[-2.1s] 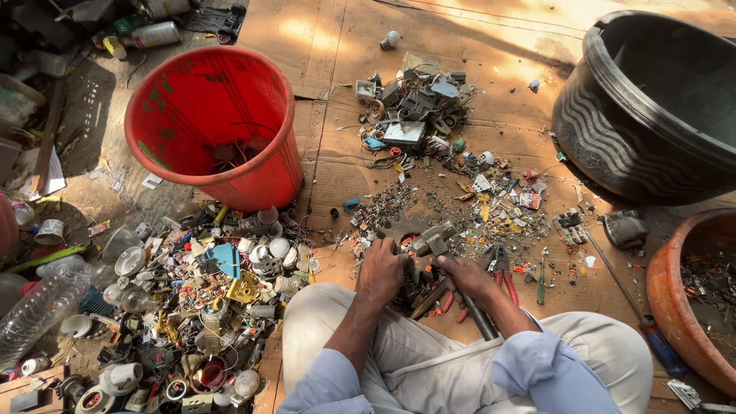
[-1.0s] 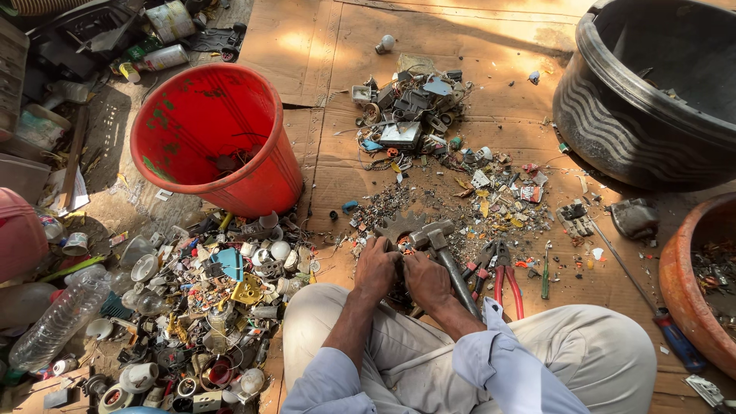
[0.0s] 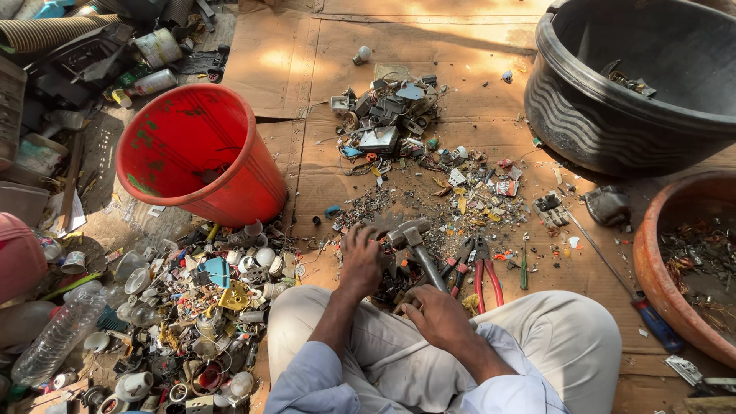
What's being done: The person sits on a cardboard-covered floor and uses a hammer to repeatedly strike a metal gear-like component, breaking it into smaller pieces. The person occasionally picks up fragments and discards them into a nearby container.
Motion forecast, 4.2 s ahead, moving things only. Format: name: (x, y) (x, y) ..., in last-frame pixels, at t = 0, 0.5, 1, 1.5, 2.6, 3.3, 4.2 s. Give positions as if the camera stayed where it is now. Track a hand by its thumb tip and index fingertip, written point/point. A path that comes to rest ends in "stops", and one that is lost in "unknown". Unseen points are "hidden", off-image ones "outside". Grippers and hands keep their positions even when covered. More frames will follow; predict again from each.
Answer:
steel hammer with dark handle: (424, 259) (424, 259) (424, 259) (424, 259) (386, 254) (410, 236) (390, 238)
small orange plastic and metal component: hidden hidden hidden (343, 220) (368, 246) (370, 239) (370, 237)
small metal fragment: hidden (539, 202) (727, 231) hidden hidden hidden hidden
left hand: (376, 258)/(376, 254) (546, 220)/(546, 218) (729, 221)/(715, 222) (347, 223)/(351, 222) (372, 251)/(365, 243) (369, 250)/(363, 248) (370, 252)/(365, 254)
right hand: (404, 309)/(408, 303) (418, 345)/(420, 331) unknown

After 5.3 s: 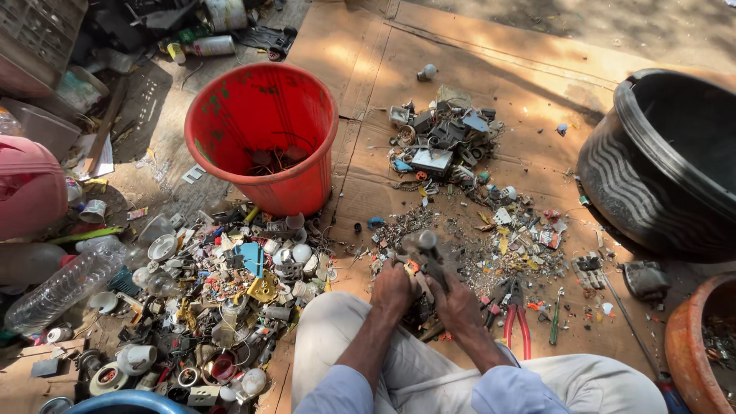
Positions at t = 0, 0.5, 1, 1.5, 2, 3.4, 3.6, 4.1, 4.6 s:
steel hammer with dark handle: (436, 269) (440, 269) (449, 274) (444, 282) (452, 275) (457, 316) (480, 315) stops
small orange plastic and metal component: (411, 267) (413, 268) (410, 266) (408, 268) (410, 266) (425, 284) (431, 302) (427, 314) (644, 247)
left hand: (414, 285)/(401, 278) (415, 284)/(402, 275) (414, 279)/(400, 278) (408, 279)/(400, 280) (409, 279)/(401, 278) (422, 291)/(420, 290) (428, 306)/(431, 302) (422, 315)/(426, 306) (407, 315)/(414, 318)
right hand: (430, 282)/(439, 269) (435, 283)/(445, 268) (445, 294)/(456, 277) (443, 300)/(452, 284) (450, 294)/(460, 280) (447, 299)/(454, 285) (445, 295)/(434, 294) (444, 310)/(433, 314) (640, 226)/(622, 217)

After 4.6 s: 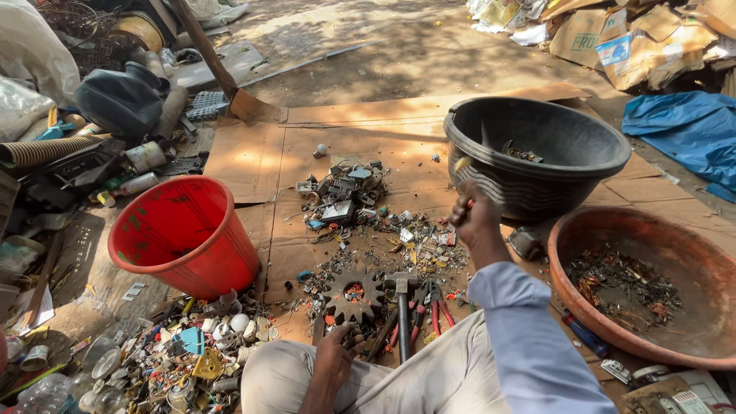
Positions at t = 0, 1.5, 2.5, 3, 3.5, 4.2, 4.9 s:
steel hammer with dark handle: (404, 309) (404, 309) (404, 309) (404, 309) (404, 309) (404, 301) (377, 282)
small orange plastic and metal component: (469, 204) (395, 299) (366, 296) (362, 297) (364, 296) (343, 299) hidden
left hand: (346, 324)/(352, 325) (338, 303)/(352, 300) (359, 300)/(364, 295) (359, 301)/(362, 295) (359, 300)/(363, 297) (341, 301)/(342, 299) (339, 301)/(327, 283)
right hand: (458, 191)/(450, 189) (385, 297)/(386, 296) (370, 301)/(364, 276) (365, 297)/(363, 295) (372, 293)/(368, 299) (396, 305)/(405, 289) (382, 307)/(390, 283)

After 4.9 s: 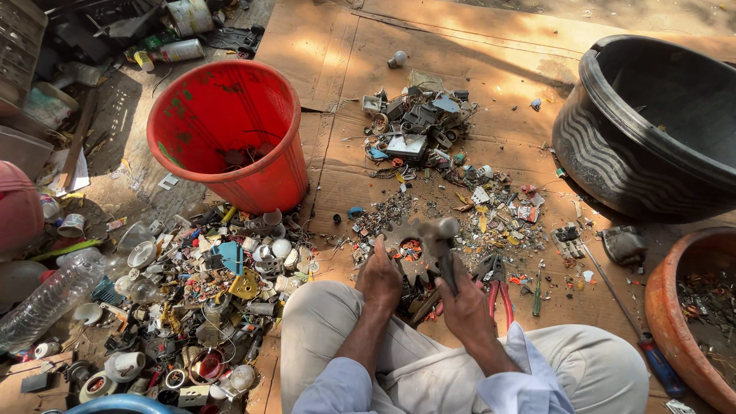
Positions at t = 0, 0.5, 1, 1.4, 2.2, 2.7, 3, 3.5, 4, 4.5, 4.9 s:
steel hammer with dark handle: (444, 259) (416, 274) (425, 272) (435, 277) (433, 276) (424, 272) (417, 273) (413, 275) (425, 268) (431, 284) (434, 286)
left hand: (387, 260)/(377, 236) (388, 258)/(374, 238) (387, 263)/(376, 240) (387, 271)/(390, 257) (390, 258)/(390, 256) (364, 247)/(369, 243) (364, 247)/(367, 245) (367, 249)/(373, 248) (377, 248)/(378, 245) (390, 261)/(391, 255) (386, 257)/(385, 258)
right hand: (439, 284)/(454, 258) (423, 294)/(434, 261) (422, 293)/(431, 262) (427, 282)/(427, 269) (422, 286)/(431, 263) (421, 290)/(433, 261) (420, 296)/(426, 264) (420, 299)/(423, 266) (422, 285)/(433, 258) (422, 291)/(428, 284) (427, 280)/(428, 265)

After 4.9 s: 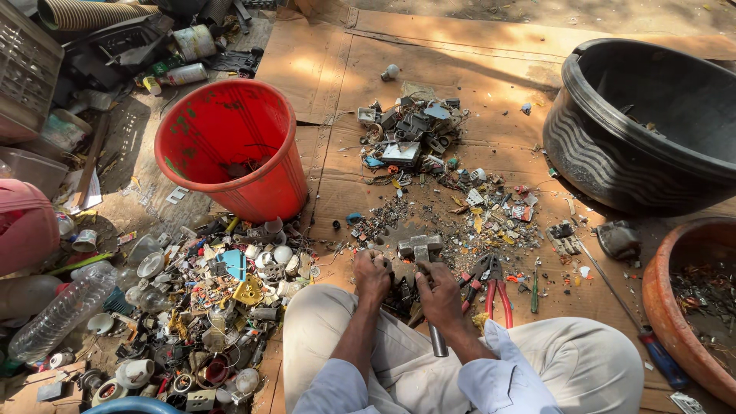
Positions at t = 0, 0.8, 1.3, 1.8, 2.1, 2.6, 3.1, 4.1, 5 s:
left hand: (381, 256)/(380, 258) (393, 255)/(392, 251) (369, 249)/(367, 245) (387, 255)/(385, 256) (409, 265)/(408, 265) (358, 252)/(363, 251) (382, 238)/(384, 243) (378, 237)/(381, 237) (379, 235)/(382, 237)
right hand: (420, 274)/(420, 260) (417, 273)/(410, 270) (422, 268)/(413, 268) (425, 266)/(414, 268) (435, 261)/(415, 267) (580, 241)/(559, 237) (516, 220)/(513, 215) (463, 210)/(457, 209) (466, 218)/(462, 216)

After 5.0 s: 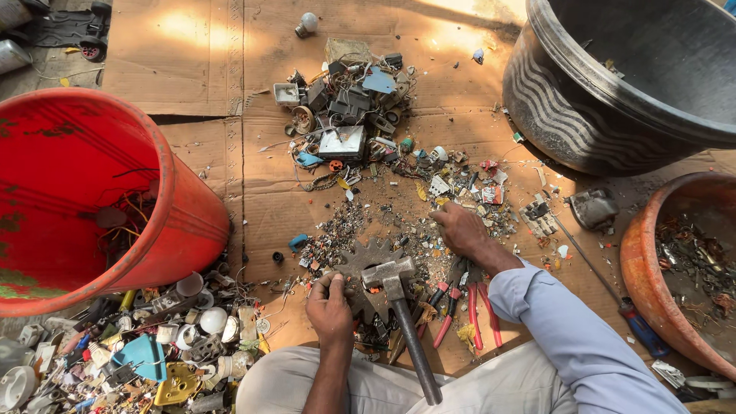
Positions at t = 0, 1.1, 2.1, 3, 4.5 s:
right hand: (437, 224)/(431, 221) (467, 211)/(468, 205) (460, 250)/(451, 244) (456, 237)/(444, 234) (448, 242)/(440, 242)

